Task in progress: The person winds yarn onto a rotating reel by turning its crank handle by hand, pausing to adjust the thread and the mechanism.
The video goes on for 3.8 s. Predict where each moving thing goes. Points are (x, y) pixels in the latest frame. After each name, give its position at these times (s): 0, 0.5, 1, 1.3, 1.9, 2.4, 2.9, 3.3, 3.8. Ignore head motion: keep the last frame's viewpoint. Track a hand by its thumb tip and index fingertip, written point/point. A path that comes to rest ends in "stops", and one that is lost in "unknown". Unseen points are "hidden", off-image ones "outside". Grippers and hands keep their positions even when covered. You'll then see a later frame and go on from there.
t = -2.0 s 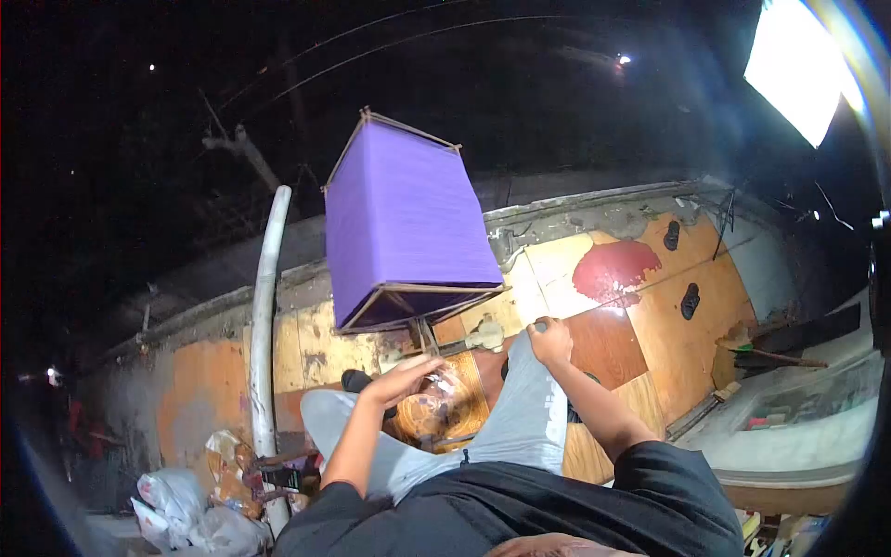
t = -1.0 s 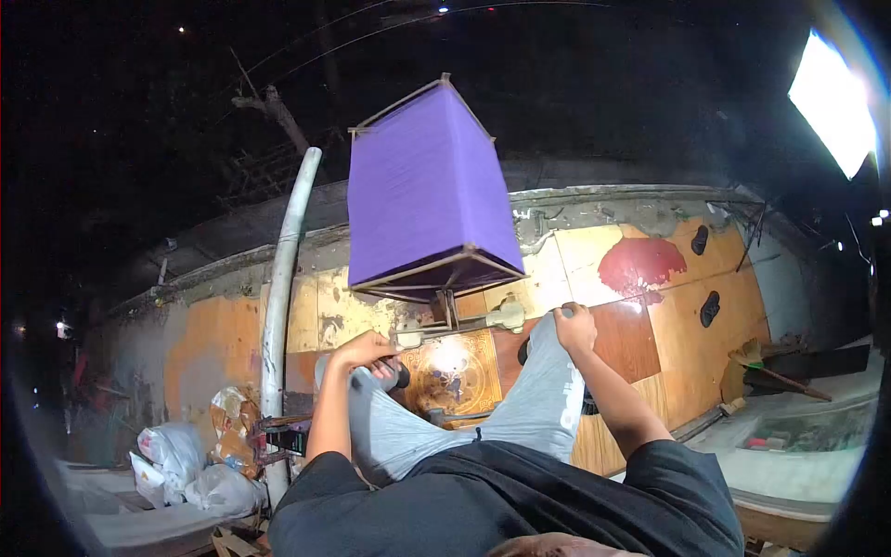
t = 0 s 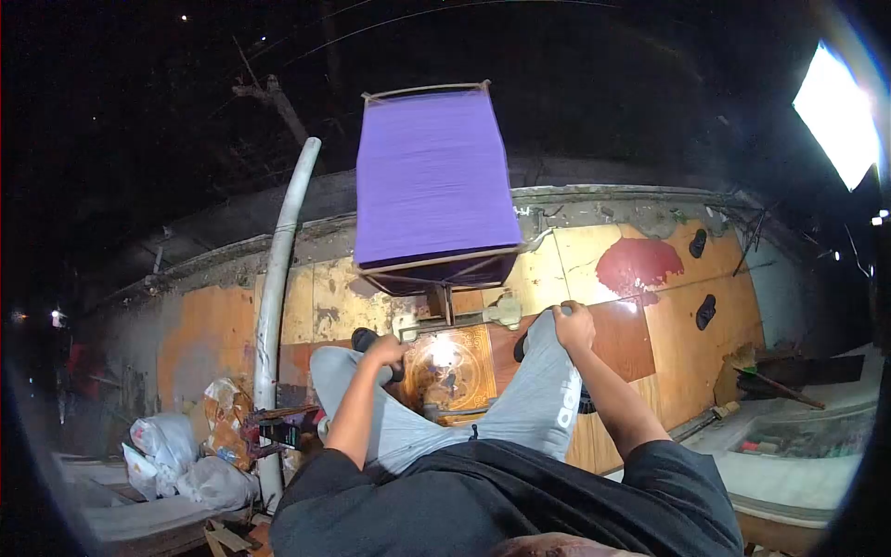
left hand: (412, 346)/(400, 359) (487, 343)/(485, 343) (466, 346)/(463, 349) (402, 347)/(389, 357) (512, 331)/(519, 335) (435, 351)/(425, 351) (448, 340)/(453, 343) (503, 324)/(510, 338) (403, 349)/(394, 360)

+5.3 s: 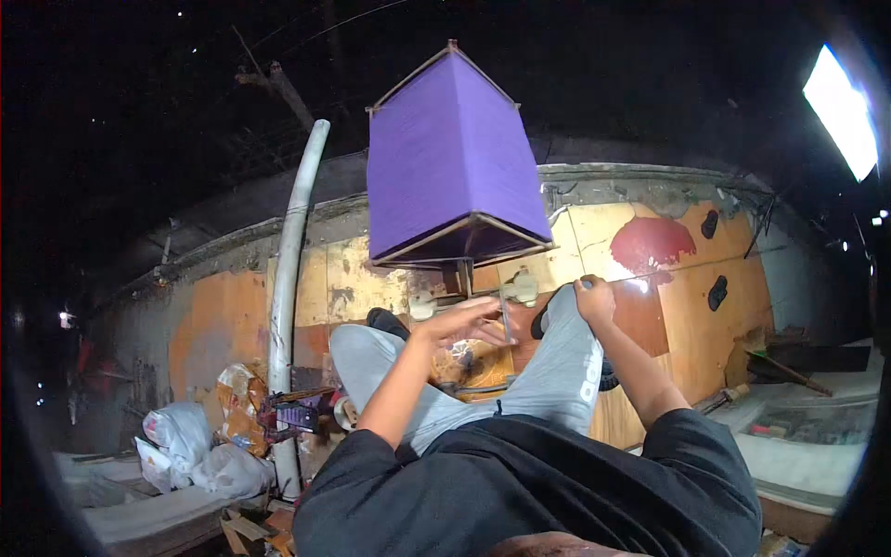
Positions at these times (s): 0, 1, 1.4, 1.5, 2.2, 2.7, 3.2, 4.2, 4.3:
purple yarn reel with crank: (454, 164) (464, 165) (454, 161) (445, 165) (472, 165) (450, 164) (457, 162) (449, 164) (460, 163)
left hand: (495, 302)/(509, 313) (452, 305)/(448, 326) (540, 308)/(535, 315) (521, 317)/(516, 321) (458, 308)/(458, 317) (507, 313)/(509, 319) (419, 304)/(408, 326) (432, 311)/(428, 323) (408, 305)/(407, 323)

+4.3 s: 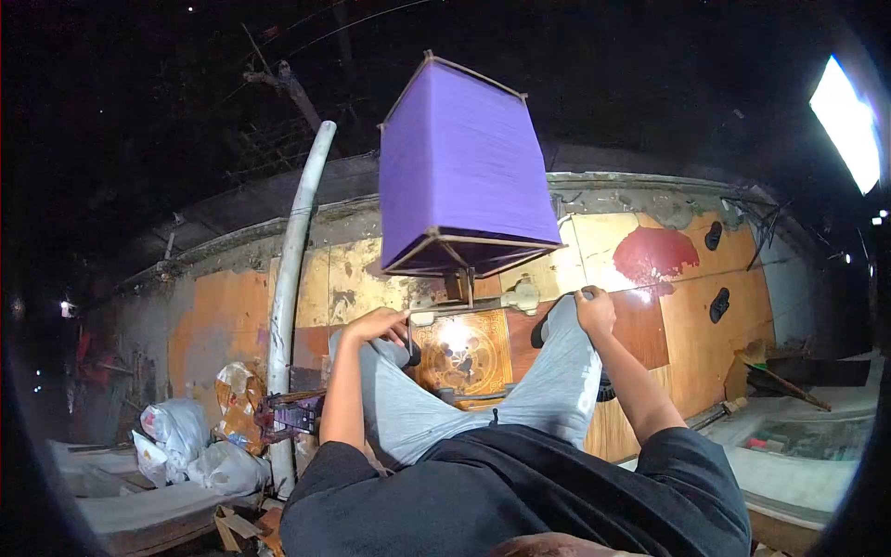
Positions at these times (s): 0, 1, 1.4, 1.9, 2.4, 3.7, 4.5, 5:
purple yarn reel with crank: (464, 170) (447, 172) (463, 173) (447, 172) (457, 168) (446, 172) (457, 168) (464, 169)
left hand: (407, 312)/(406, 330) (448, 328)/(445, 337) (443, 312)/(444, 329) (517, 328)/(514, 327) (416, 312)/(408, 331) (427, 307)/(422, 328) (470, 323)/(468, 329) (429, 304)/(443, 322)

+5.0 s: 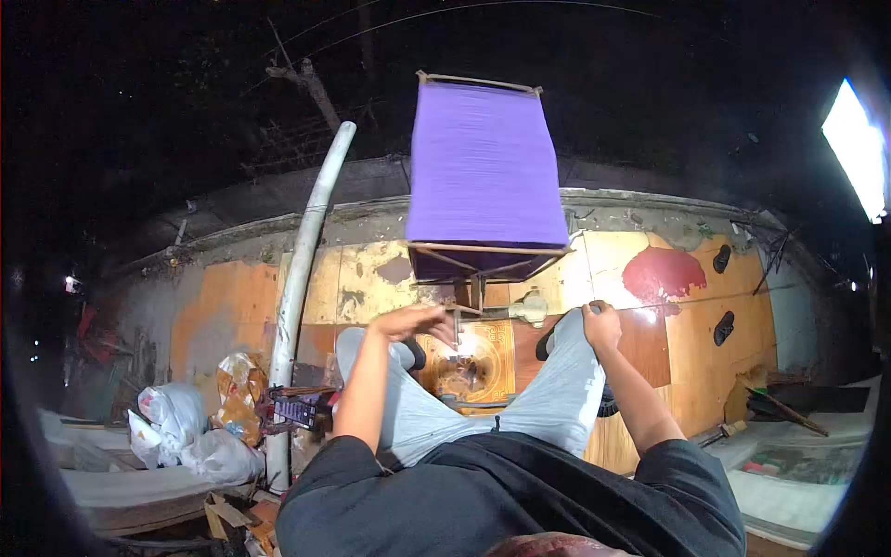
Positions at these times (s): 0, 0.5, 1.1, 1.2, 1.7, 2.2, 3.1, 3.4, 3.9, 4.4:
purple yarn reel with crank: (484, 178) (465, 180) (468, 179) (487, 178) (468, 182) (471, 178) (474, 181) (479, 182) (466, 179) (477, 177)
left hand: (441, 308)/(454, 327) (525, 326)/(528, 334) (434, 324)/(432, 339) (463, 325)/(463, 337) (517, 337)/(521, 340) (432, 327)/(430, 335) (446, 334)/(439, 342) (456, 318)/(455, 331) (527, 338)/(526, 343) (429, 320)/(426, 332)

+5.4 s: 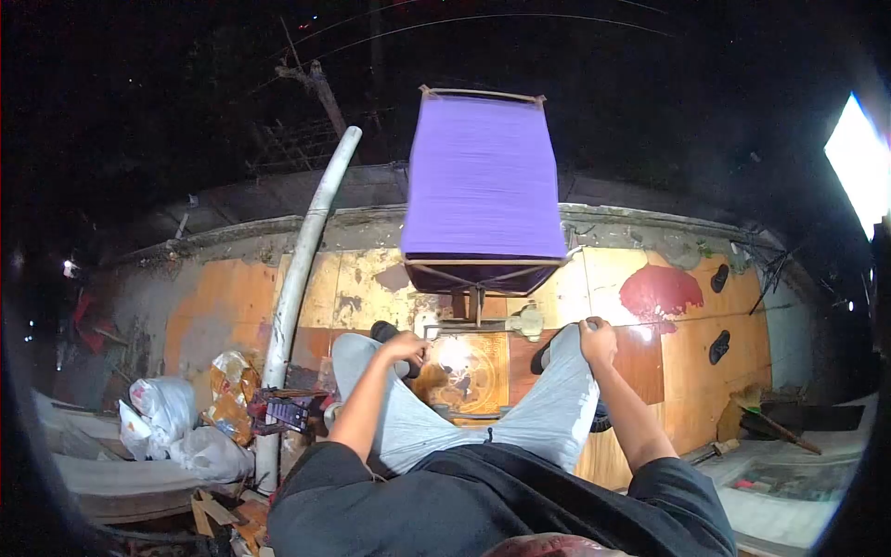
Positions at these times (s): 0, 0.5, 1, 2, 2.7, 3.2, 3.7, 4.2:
left hand: (431, 342)/(427, 353) (518, 341)/(529, 343) (477, 353)/(472, 359) (515, 349)/(516, 351) (480, 331)/(473, 343) (505, 348)/(503, 350) (431, 326)/(424, 344) (536, 341)/(538, 346)

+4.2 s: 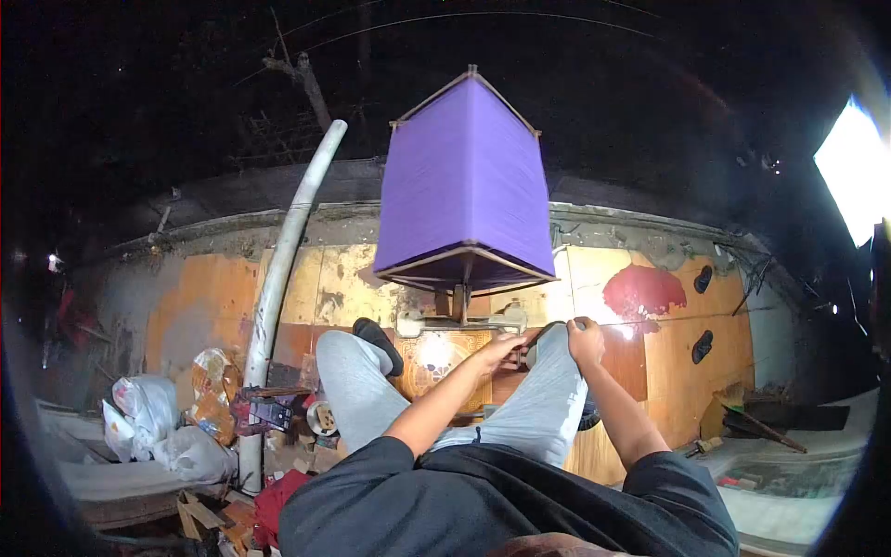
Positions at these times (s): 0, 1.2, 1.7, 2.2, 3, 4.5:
left hand: (522, 340)/(524, 344) (511, 344)/(514, 347) (408, 342)/(400, 350) (532, 351)/(532, 351) (449, 349)/(441, 356) (530, 355)/(539, 344)

